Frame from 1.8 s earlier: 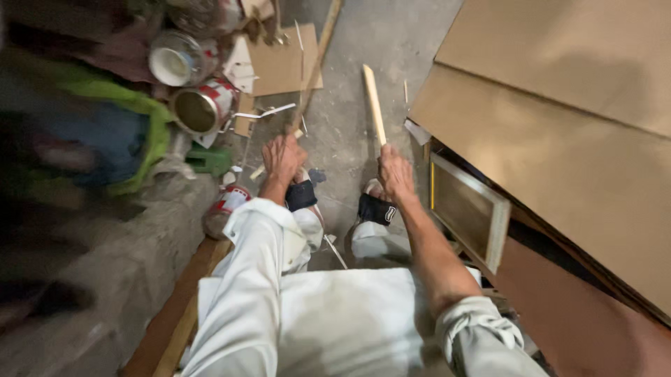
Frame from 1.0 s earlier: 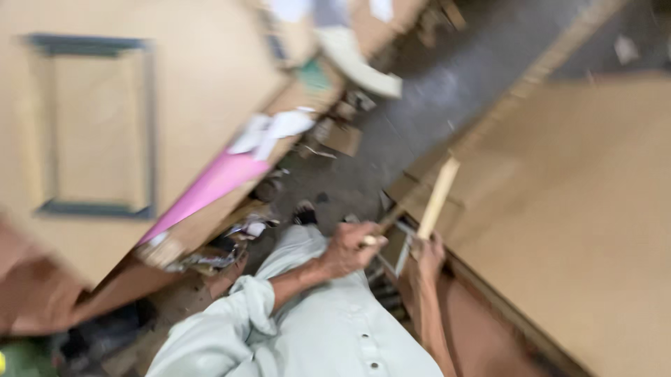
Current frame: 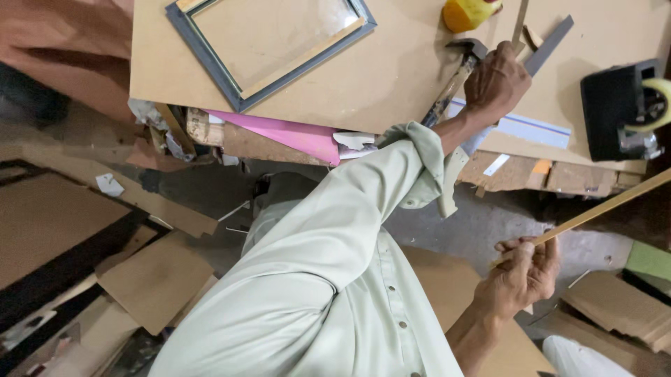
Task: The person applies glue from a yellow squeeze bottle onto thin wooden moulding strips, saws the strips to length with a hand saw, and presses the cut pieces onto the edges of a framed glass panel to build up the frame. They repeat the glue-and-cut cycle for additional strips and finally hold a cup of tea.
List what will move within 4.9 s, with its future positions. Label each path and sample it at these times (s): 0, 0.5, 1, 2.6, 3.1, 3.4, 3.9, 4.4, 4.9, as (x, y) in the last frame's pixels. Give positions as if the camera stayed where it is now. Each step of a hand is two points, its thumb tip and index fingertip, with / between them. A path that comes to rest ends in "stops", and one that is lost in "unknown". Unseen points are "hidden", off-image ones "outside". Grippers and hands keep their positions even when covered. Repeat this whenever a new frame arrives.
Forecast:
long thin wooden strip: (520, 23) (510, 75) stops
pale wooden moulding strip: (592, 214) (546, 162) (422, 112) (355, 9) (351, 11) (347, 5) (340, 1) (413, 7) (593, 211)
short darker wooden strip: hidden hidden (466, 118) (466, 118) (466, 118) (466, 118) (466, 118) (466, 118) (436, 153)
left hand: (524, 62)/(508, 52) (510, 72)/(519, 48) (370, 104)/(378, 84) unknown
right hand: (526, 243)/(542, 231) (505, 180)/(529, 170) (397, 133)/(406, 126) (384, 56)/(382, 38) (386, 74)/(380, 40) (381, 71)/(378, 39) (374, 70)/(376, 37) (406, 43)/(422, 24) (518, 211)/(546, 215)

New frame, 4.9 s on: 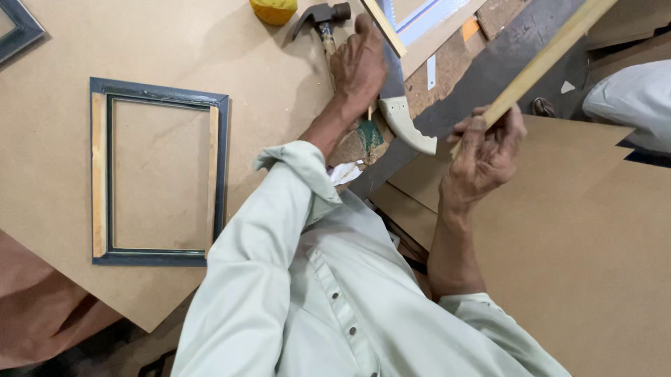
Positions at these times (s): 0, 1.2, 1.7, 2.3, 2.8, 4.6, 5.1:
pale wooden moulding strip: (540, 66) (244, 114) (239, 128) (280, 155) (334, 155) hidden (355, 112)
short darker wooden strip: (371, 105) (226, 126) (235, 134) (273, 157) (299, 152) hidden hidden
hand saw with pale handle: (392, 75) (392, 75) (392, 75) (392, 75) (392, 75) (384, 180) (382, 158)
left hand: (368, 50)/(365, 22) (208, 106)/(159, 69) (206, 113)/(167, 90) (262, 142)/(223, 122) (339, 158)/(332, 144) unknown
right hand: (478, 121)/(504, 104) (311, 150)/(294, 129) (299, 165)/(283, 145) (315, 177)/(318, 166) (378, 152)/(372, 129) (383, 212)/(394, 207) (380, 198)/(389, 197)

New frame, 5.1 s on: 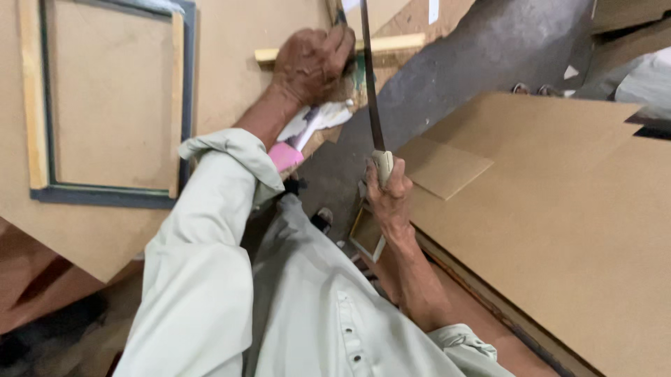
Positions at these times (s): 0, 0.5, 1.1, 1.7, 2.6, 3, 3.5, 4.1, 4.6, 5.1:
pale wooden moulding strip: (344, 48) (347, 50) (346, 49) (347, 49) (348, 50) (348, 51) (316, 58) (318, 82) (294, 55) (281, 15)
short darker wooden strip: hidden (314, 63) (312, 60) hidden hidden (315, 63) (315, 64) (307, 85) (289, 60) outside
hand saw with pale handle: (372, 99) (374, 102) (383, 144) (376, 111) (380, 119) (379, 111) (397, 115) outside outside outside
left hand: (343, 56)/(343, 39) (342, 62)/(348, 34) (345, 51)/(347, 32) (340, 53)/(345, 36) (343, 58)/(347, 37) (354, 52)/(349, 43) (355, 58)/(351, 44) (307, 42)/(306, 81) outside/(278, 17) outside
right hand: (370, 154)/(380, 153) (371, 173)/(381, 171) (379, 186)/(390, 182) (376, 183)/(386, 177) (380, 184)/(390, 181) (379, 186)/(389, 186) (395, 193)/(400, 186) (456, 63)/(472, 39) outside outside

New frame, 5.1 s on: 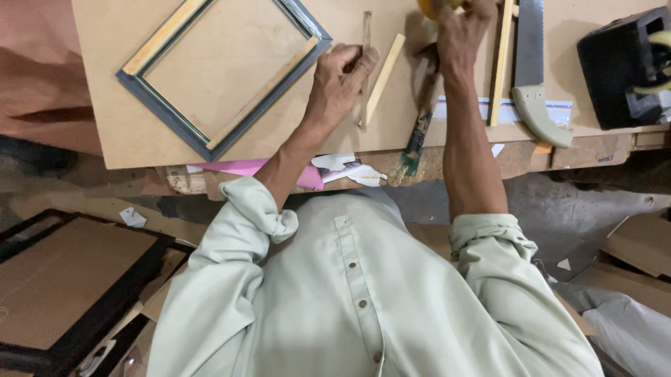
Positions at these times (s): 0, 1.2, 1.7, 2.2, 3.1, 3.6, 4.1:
short darker wooden strip: (365, 67) (317, 171) (331, 177) (321, 192) (311, 182) (310, 173) (311, 169)
yellow glue squeeze bottle with red nozzle: (440, 6) (417, 231) (452, 220) (440, 238) (414, 212) (412, 212) (388, 234)
left hand: (374, 59)/(369, 69) (323, 143)/(344, 141) (327, 148)/(352, 152) (331, 162)/(347, 151) (322, 154)/(343, 145) (320, 144)/(344, 134) (323, 142)/(345, 133)
right hand: outside (436, 223)/(471, 220) (469, 227)/(493, 218) (450, 229)/(481, 228) (424, 205)/(450, 208) (424, 205)/(454, 205) (404, 223)/(426, 224)

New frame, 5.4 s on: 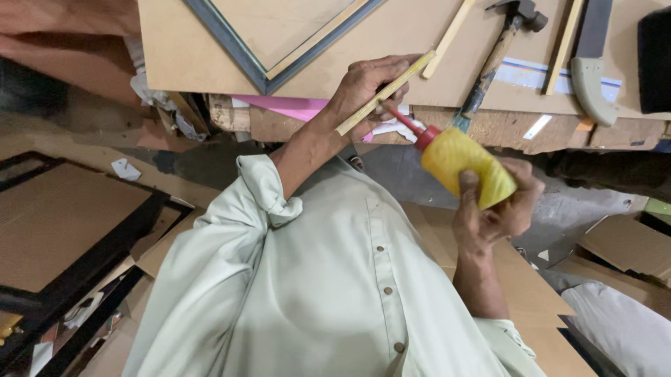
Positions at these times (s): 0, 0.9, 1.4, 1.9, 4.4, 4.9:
short darker wooden strip: (386, 92) (384, 54) (385, 12) outside outside outside
yellow glue squeeze bottle with red nozzle: (468, 168) (591, 90) (562, 50) (557, 73) stops
left hand: (403, 65)/(424, 62) (397, 19)/(405, 12) unknown
right hand: (464, 173)/(490, 172) (578, 111)/(588, 85) (549, 64)/(577, 60) (535, 75)/(573, 82) outside (414, 27)/outside

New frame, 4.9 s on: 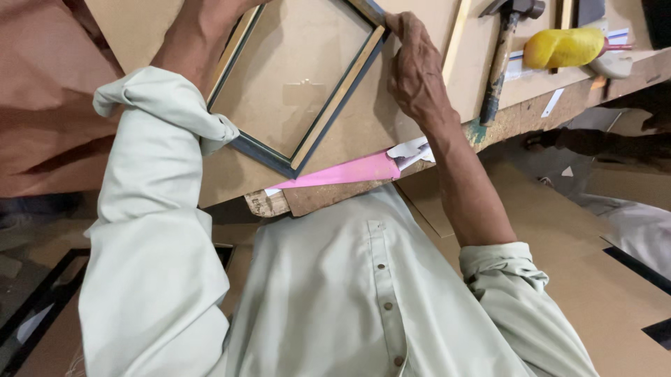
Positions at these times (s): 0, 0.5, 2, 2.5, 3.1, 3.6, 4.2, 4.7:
pale wooden moulding strip: (456, 37) (456, 37) (449, 111) (446, 133) (422, 152) (423, 159) (421, 161) (428, 161)
yellow glue squeeze bottle with red nozzle: (564, 48) (564, 48) (597, 82) (570, 166) (545, 190) (545, 203) (525, 222) (520, 233)
right hand: (406, 49)/(398, 14) (546, 81)/(586, 74) (603, 95)/(641, 61) (571, 167)/(611, 157) (532, 195)/(567, 196) (542, 205)/(583, 209) (535, 214)/(568, 220) (527, 231)/(553, 240)

